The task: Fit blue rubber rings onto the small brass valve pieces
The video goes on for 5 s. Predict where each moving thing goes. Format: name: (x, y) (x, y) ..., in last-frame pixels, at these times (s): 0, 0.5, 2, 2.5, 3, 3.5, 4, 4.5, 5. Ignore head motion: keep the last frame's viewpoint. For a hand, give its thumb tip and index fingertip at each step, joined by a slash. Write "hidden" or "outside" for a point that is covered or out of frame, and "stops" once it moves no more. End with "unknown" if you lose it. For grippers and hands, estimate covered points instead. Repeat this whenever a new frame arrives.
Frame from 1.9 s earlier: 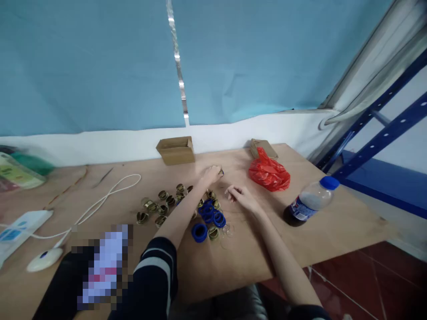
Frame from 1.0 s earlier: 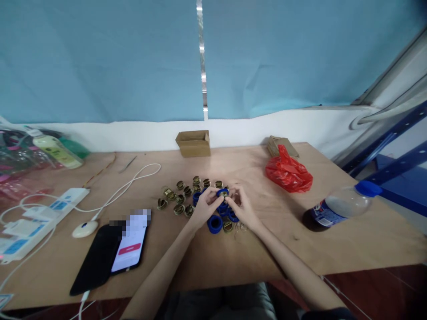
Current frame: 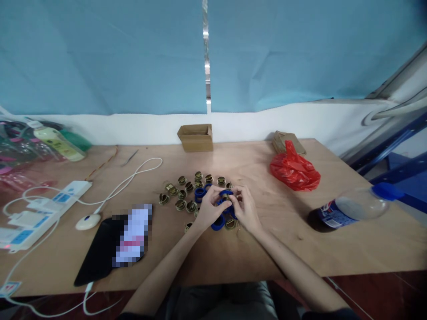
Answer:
left hand: (231, 202)/(224, 193) (226, 196)/(222, 189) (226, 196)/(229, 186) (223, 194)/(227, 185) (224, 194)/(228, 190) (227, 198)/(231, 193) (227, 196)/(231, 193) (216, 185)/(218, 184) (215, 185)/(217, 184)
right hand: (232, 195)/(232, 193) (230, 196)/(229, 191) (231, 199)/(228, 196) (226, 201)/(228, 201) (226, 205)/(228, 203) (230, 201)/(238, 209) (229, 199)/(239, 208) (254, 177)/(248, 185) (234, 195)/(228, 189)

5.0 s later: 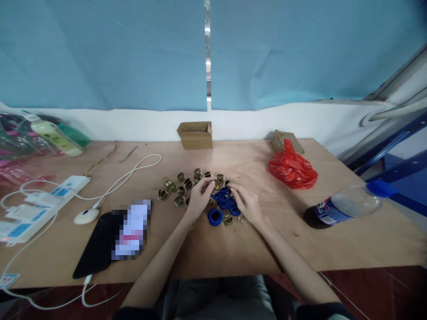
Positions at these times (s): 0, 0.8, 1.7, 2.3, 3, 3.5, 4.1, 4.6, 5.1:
brass valve piece: hidden (221, 191) (243, 183) hidden hidden hidden hidden hidden (235, 182)
brass valve piece: (192, 226) (192, 226) (192, 226) (192, 226) (192, 226) (187, 220) (190, 208) (192, 205) hidden
left hand: (214, 182)/(216, 180) (223, 198)/(225, 181) (220, 192)/(223, 183) (219, 192)/(222, 187) (187, 216)/(182, 201) (189, 221)/(181, 204) (196, 210)/(189, 193) (197, 207)/(192, 195) (194, 201)/(191, 195)
right hand: (233, 191)/(227, 186) (224, 197)/(222, 187) (242, 183)/(239, 181) (237, 184)/(233, 179) (225, 199)/(226, 181) (223, 194)/(226, 180) (227, 186)/(229, 174) (229, 185)/(231, 174) (213, 216)/(208, 201)

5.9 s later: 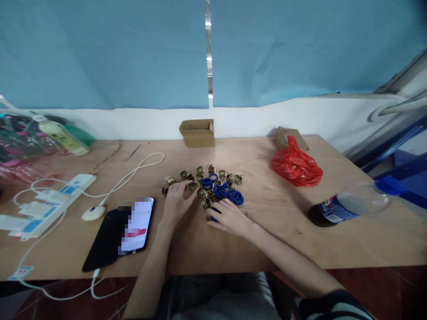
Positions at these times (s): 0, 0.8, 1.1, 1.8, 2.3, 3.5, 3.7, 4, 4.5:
thick blue ring: (215, 214) (222, 204) (250, 182) (253, 180) stops
brass valve piece: (193, 187) (184, 213) (184, 213) (184, 215) hidden hidden hidden hidden (181, 214)
brass valve piece: hidden hidden hidden hidden (197, 184) (211, 187) (211, 188) (210, 188) (211, 193)
thin blue rubber ring: hidden hidden hidden hidden hidden (225, 189) (226, 189) (227, 181) (221, 190)
left hand: (195, 188)/(193, 182) (187, 215)/(184, 206) (188, 214)/(185, 206) (186, 210)/(181, 201) (197, 185)/(198, 183) (209, 189)/(212, 181) (209, 189)/(212, 182) (208, 188)/(210, 181) (218, 193)/(219, 191)
right hand: (207, 224)/(209, 214) (215, 208)/(214, 199) (242, 182)/(243, 176) (247, 178)/(249, 170) (213, 213)/(209, 203) (227, 197)/(225, 195) (226, 197)/(224, 196) (230, 190)/(227, 187) (223, 196)/(222, 184)

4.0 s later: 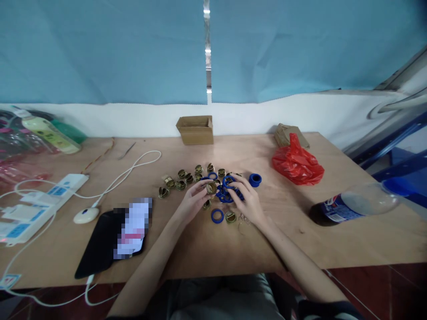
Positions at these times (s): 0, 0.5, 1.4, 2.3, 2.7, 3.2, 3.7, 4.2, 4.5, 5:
brass valve piece: (210, 188) (211, 193) (217, 193) (219, 195) (223, 198) (222, 202) (224, 193) (223, 191) (223, 188) (224, 194)
thin blue rubber ring: (228, 180) (222, 190) (218, 197) (219, 190) (223, 196) (222, 202) (224, 194) (223, 191) (221, 189) (223, 196)
left hand: (208, 188)/(210, 181) (219, 193)/(219, 190) (213, 188)/(219, 185) (215, 190)/(216, 187) (220, 195)/(223, 191) (220, 198)/(222, 197) (222, 199)/(222, 189) (221, 197)/(220, 188) (219, 196)/(216, 187) (226, 202)/(223, 189)
right hand: (231, 190)/(227, 186) (224, 197)/(222, 184) (219, 202)/(216, 187) (225, 195)/(224, 196) (228, 194)/(232, 200) (227, 199)/(230, 203) (229, 193)/(234, 200) (230, 194)/(228, 194) (228, 195)/(224, 187) (230, 191)/(227, 191)

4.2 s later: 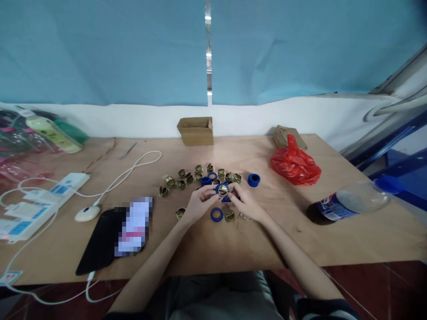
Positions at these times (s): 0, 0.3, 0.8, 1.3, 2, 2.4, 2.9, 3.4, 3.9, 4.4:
brass valve piece: (223, 190) (222, 188) (224, 193) (215, 188) (213, 186) (216, 190) (217, 190) (217, 190) (220, 192) (221, 197)
thin blue rubber ring: (223, 190) (220, 189) (222, 195) (215, 189) (212, 188) (216, 191) (216, 192) (216, 192) (220, 196) (221, 202)
left hand: (221, 196)/(220, 187) (219, 195)/(216, 187) (225, 201)/(223, 188) (217, 193)/(216, 184) (216, 191)/(212, 183) (220, 195)/(215, 186) (220, 195)/(216, 186) (220, 195)/(216, 186) (216, 191)/(221, 189) (216, 196)/(225, 198)
right hand: (229, 193)/(227, 194) (227, 194)/(224, 186) (229, 190)/(227, 190) (220, 200)/(221, 202) (247, 209)/(242, 199) (238, 224)/(245, 204) (240, 222)/(240, 215) (247, 215)/(248, 219) (239, 190)/(245, 199) (226, 193)/(230, 202)

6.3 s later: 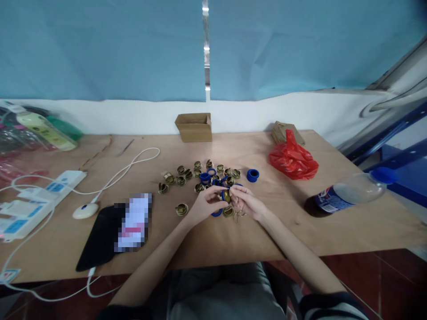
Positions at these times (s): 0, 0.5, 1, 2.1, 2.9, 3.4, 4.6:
left hand: (228, 204)/(228, 190) (228, 205)/(226, 190) (227, 206)/(225, 188) (225, 205)/(223, 195) (227, 204)/(225, 189) (221, 201)/(223, 183) (219, 193)/(221, 195)
right hand: (231, 190)/(232, 195) (227, 196)/(229, 196) (228, 201)/(228, 200) (227, 203)/(224, 199) (231, 193)/(231, 188) (223, 200)/(219, 190) (260, 185)/(260, 183)

